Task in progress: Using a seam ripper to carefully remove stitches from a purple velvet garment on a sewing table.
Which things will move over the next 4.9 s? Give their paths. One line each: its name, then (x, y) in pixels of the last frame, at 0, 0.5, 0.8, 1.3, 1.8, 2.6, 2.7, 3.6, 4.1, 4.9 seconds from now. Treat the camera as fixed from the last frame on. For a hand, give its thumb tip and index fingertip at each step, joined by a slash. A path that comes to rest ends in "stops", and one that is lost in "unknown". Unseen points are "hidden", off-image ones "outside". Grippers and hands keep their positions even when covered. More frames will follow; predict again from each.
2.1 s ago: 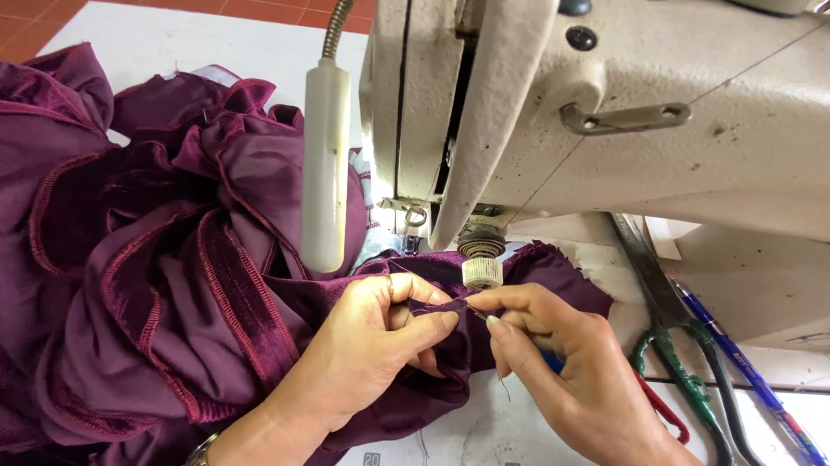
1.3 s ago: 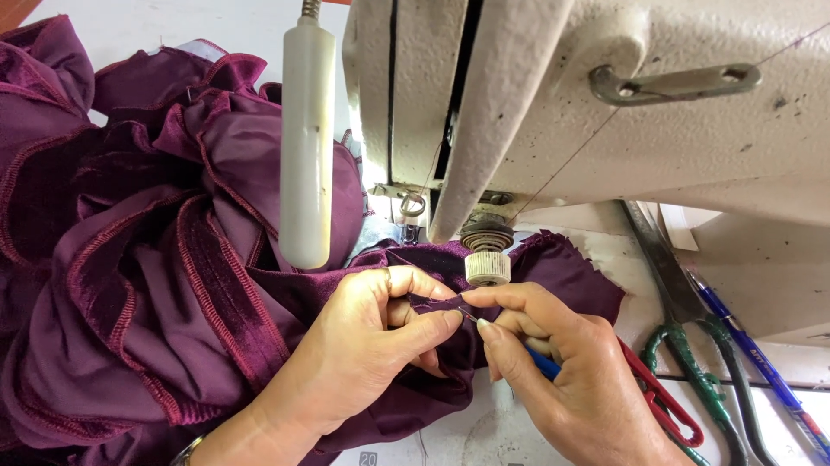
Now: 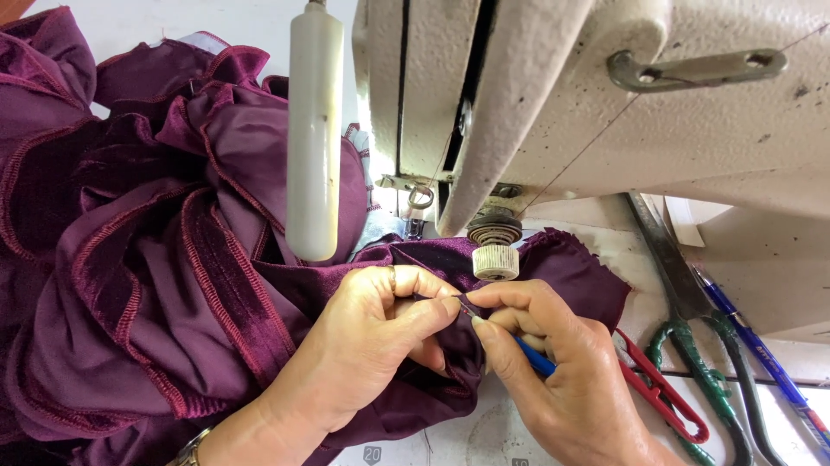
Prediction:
blue-handled seam ripper: (533, 356) (570, 289) (542, 320) (552, 357) (547, 358) (543, 355) (544, 355) (546, 359) stops
left hand: (458, 300)/(458, 314) (466, 313)/(463, 311) (471, 317)/(464, 307) (465, 311)/(466, 305) (465, 310)/(465, 307) (459, 302)/(465, 308) stops
right hand: (484, 330)/(475, 302) (540, 285)/(524, 274) (495, 313)/(489, 314) (496, 322)/(473, 296) (493, 326)/(472, 296) (491, 326)/(474, 296) (493, 324)/(477, 301) (490, 330)/(477, 301) stops

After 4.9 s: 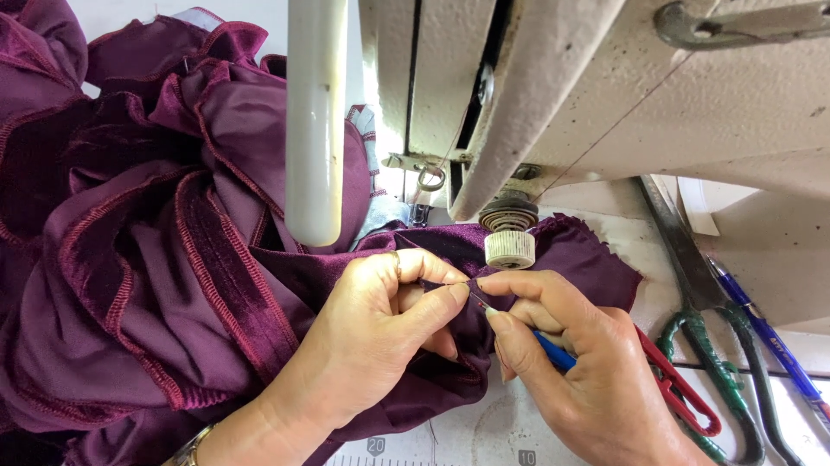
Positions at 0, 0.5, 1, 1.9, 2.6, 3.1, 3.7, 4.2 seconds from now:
blue-handled seam ripper: (554, 352) (555, 353) (554, 349) (563, 319) (597, 283) (557, 300) (554, 346) (550, 348)
left hand: (463, 289)/(468, 299) (466, 289)/(466, 306) (475, 305)/(477, 301) (468, 302)/(483, 304) (469, 307)/(484, 311) (434, 282)/(442, 283) (434, 282)/(429, 304) (438, 278)/(429, 311)
right hand: (498, 322)/(483, 288) (497, 322)/(483, 293) (497, 320)/(492, 291) (514, 308)/(507, 302) (557, 272)/(547, 282) (512, 294)/(511, 287) (496, 317)/(478, 276) (492, 322)/(476, 277)

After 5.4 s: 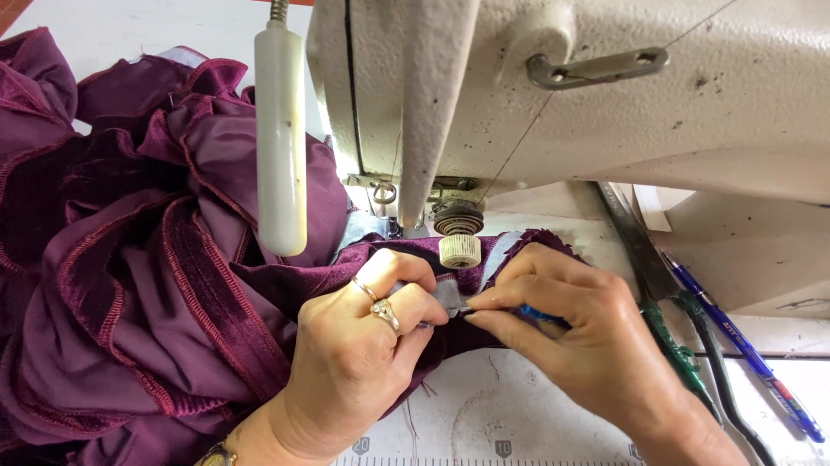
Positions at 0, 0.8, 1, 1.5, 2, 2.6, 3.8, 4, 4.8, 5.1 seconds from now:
purple velvet garment: (207, 272) (206, 273) (208, 272) (204, 279) (244, 280) (205, 292) stops
blue-handled seam ripper: (537, 315) (577, 278) (577, 275) (560, 299) (738, 354) (723, 367) hidden hidden hidden (565, 355)
red thread snips: (628, 377) (628, 377) (628, 377) (628, 377) (628, 377) (710, 367) (515, 378) (528, 371) (541, 377) (534, 362)
left hand: (421, 297)/(432, 315) (450, 300)/(443, 336) (451, 320)/(442, 341) (476, 326)/(467, 323) (466, 317)/(458, 312) (465, 306)/(451, 314) stops
right hand: (472, 318)/(470, 310) (528, 262)/(530, 289) (521, 260)/(520, 289) (501, 288)/(510, 307) (665, 351)/(671, 337) (676, 368)/(701, 379) (500, 327)/(549, 363) (514, 325)/(580, 356) (528, 371)/(518, 362) (523, 341)/(501, 324)

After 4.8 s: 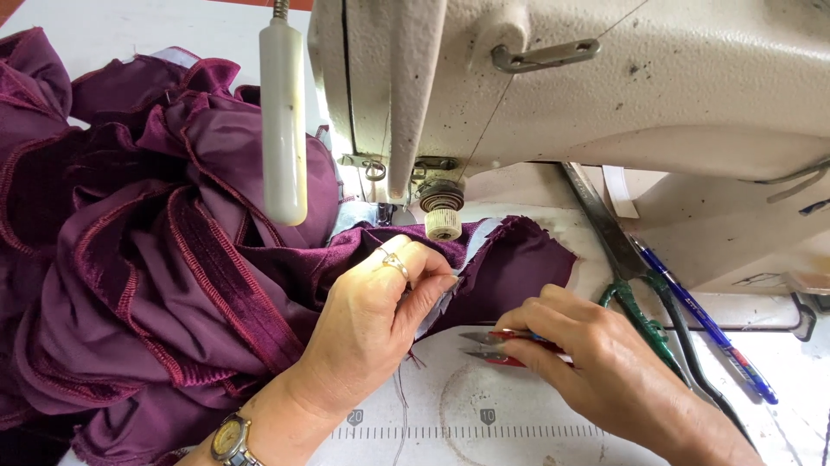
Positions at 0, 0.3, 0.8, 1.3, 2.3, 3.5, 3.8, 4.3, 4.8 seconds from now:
blue-handled seam ripper: hidden (542, 325) (540, 304) hidden hidden hidden (524, 258) (513, 317) (512, 317)
red thread snips: (521, 347) (514, 332) (510, 315) (494, 326) (501, 327) (637, 299) (659, 315) stops
left hand: (447, 274)/(439, 288) (450, 274)/(439, 287) (451, 276)/(441, 286) (446, 277)/(444, 290) (446, 279)/(439, 290) (438, 273)/(439, 270) (427, 261)/(435, 288) (419, 252)/(417, 294) (439, 280)/(435, 280)
right hand: (509, 342)/(501, 336) (504, 314)/(485, 301) (473, 322)/(493, 311) (459, 330)/(462, 297) (464, 333)/(461, 311) (645, 286)/(667, 262) (521, 263)/(481, 267) (458, 293)/(448, 289) (458, 293)/(449, 289)

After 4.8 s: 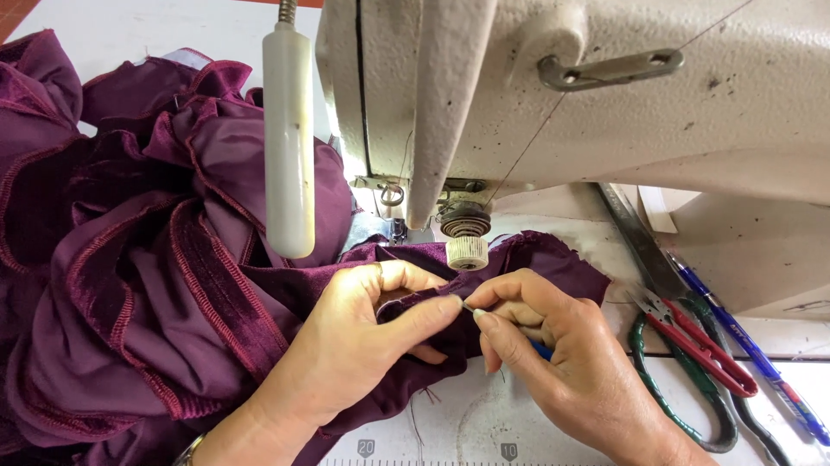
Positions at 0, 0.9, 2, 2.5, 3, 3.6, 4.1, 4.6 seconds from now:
left hand: (458, 304)/(454, 302) (441, 292)/(452, 299) (445, 293)/(451, 309) stops
right hand: (479, 320)/(469, 313) (487, 320)/(475, 315) (487, 318)/(474, 314) (487, 319)/(475, 317) (490, 316)/(479, 317) stops

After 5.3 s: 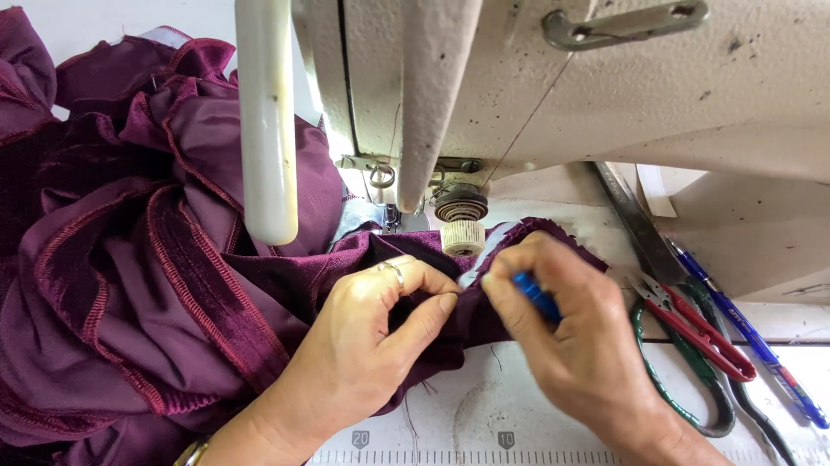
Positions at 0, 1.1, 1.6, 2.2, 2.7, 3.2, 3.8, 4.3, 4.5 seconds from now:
blue-handled seam ripper: (536, 295) (543, 334) (540, 335) (539, 334) (536, 334) (534, 330) (462, 294) (506, 301) (527, 304)
left hand: (449, 294)/(459, 307) (436, 275)/(434, 300) (432, 274)/(438, 291) (433, 276)/(439, 292) (428, 276)/(426, 300) (433, 279)/(438, 303) (441, 286)/(439, 314) (446, 281)/(447, 297) (436, 262)/(448, 276)
right hand: (491, 280)/(495, 288) (483, 305)/(463, 288) (481, 309)/(461, 282) (480, 305)/(462, 286) (482, 305)/(458, 290) (481, 304)/(461, 272) (470, 295)/(459, 303) (523, 243)/(499, 255) (475, 293)/(470, 292)

